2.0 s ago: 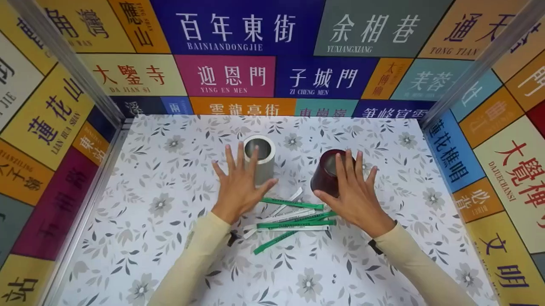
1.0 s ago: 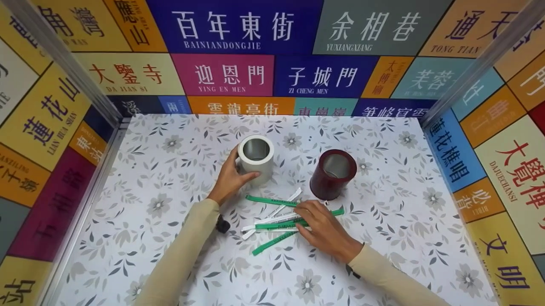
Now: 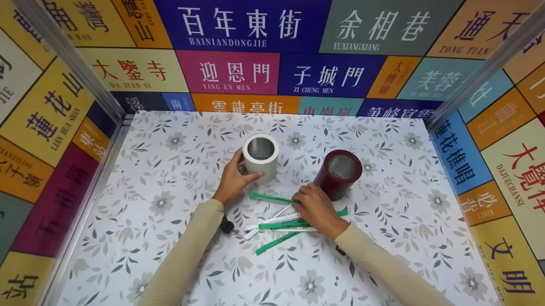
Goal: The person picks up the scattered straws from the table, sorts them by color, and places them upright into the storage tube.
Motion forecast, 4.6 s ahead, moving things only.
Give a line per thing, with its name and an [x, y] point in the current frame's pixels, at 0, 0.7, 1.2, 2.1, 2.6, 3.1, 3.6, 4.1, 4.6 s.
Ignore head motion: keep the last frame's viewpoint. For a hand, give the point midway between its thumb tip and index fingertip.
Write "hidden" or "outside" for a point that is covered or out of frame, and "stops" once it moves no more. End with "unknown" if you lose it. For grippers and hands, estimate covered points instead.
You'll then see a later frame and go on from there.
green wrapped straw: [285, 200] [296, 172] [289, 153] [282, 125] [278, 142] [268, 157] stops
right hand: [298, 198] [300, 177] [291, 161] [281, 131] [279, 144] [284, 180] [291, 216] [295, 223] [298, 220]

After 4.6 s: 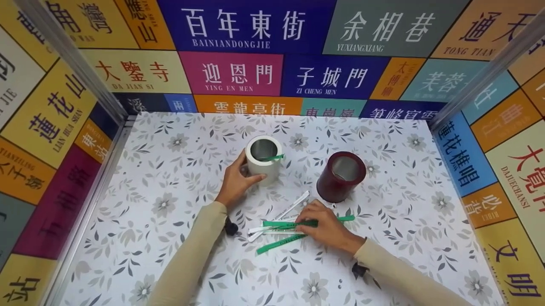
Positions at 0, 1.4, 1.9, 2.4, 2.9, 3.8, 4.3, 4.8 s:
green wrapped straw: [300, 224] [308, 135] [293, 120] [273, 148] [260, 141] stops
green wrapped straw: [341, 219] [341, 219] [341, 219] [341, 219] [341, 219] [341, 219] [311, 219] [312, 223]
right hand: [301, 223] [311, 130] [295, 119] [280, 145] [294, 166] [315, 218] [318, 220] [321, 219]

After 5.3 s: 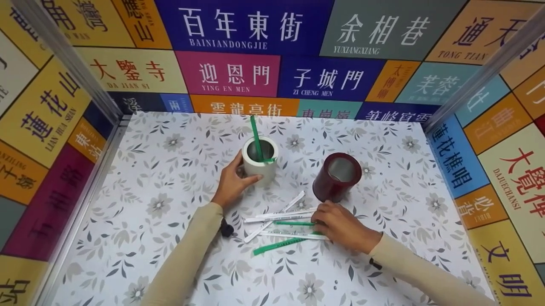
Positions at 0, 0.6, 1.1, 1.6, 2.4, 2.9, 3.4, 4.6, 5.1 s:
green wrapped straw: [310, 224] [302, 179] [296, 137] [280, 131] [261, 138] stops
green wrapped straw: [293, 241] [293, 241] [293, 241] [293, 241] [293, 241] [293, 241] [293, 241] [296, 236] [302, 185]
right hand: [318, 221] [307, 181] [299, 142] [281, 136] [285, 174] [291, 220] [300, 240] [299, 233] [308, 186]

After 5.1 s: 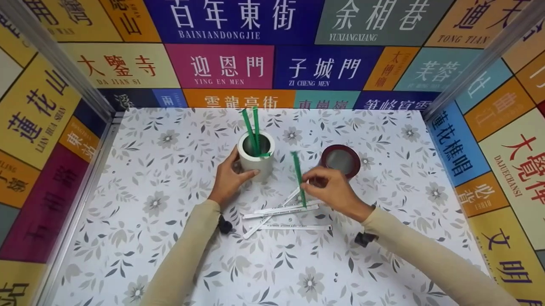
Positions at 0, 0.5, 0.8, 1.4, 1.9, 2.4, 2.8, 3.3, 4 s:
green wrapped straw: [300, 179] [301, 138] [293, 128] [274, 125] [268, 138] [243, 141] stops
left hand: [255, 151] [255, 152] [255, 152] [256, 152] [256, 152] [255, 152] [255, 152] [255, 154] [250, 174]
right hand: [306, 180] [304, 140] [296, 128] [279, 124] [274, 139] [296, 145] [322, 156] [356, 159] [353, 169]

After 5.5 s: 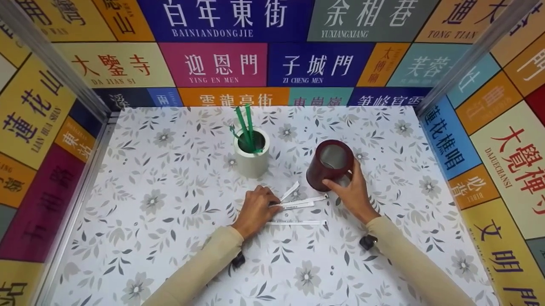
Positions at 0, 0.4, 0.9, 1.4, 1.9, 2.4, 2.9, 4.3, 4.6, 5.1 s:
white wrapped straw: [291, 203] [290, 204] [295, 185] [306, 163] [328, 133] [341, 136] [327, 151] stops
white wrapped straw: [284, 207] [284, 207] [284, 207] [284, 207] [284, 207] [284, 207] [284, 207] [274, 206] [273, 206] [277, 197]
white wrapped straw: [289, 223] [288, 246] stops
left hand: [287, 202] [282, 199] [282, 188] [299, 170] [322, 146] [343, 142] [339, 149] [279, 202] [276, 203] [280, 195]

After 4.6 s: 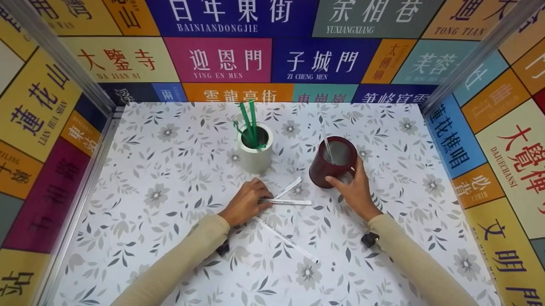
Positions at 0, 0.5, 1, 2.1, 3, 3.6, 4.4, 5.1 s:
white wrapped straw: [276, 201] [280, 193] [300, 176] [340, 120] [334, 143] stops
left hand: [279, 199] [283, 191] [296, 177] [342, 129] [323, 149] [289, 180] [277, 196] [283, 185]

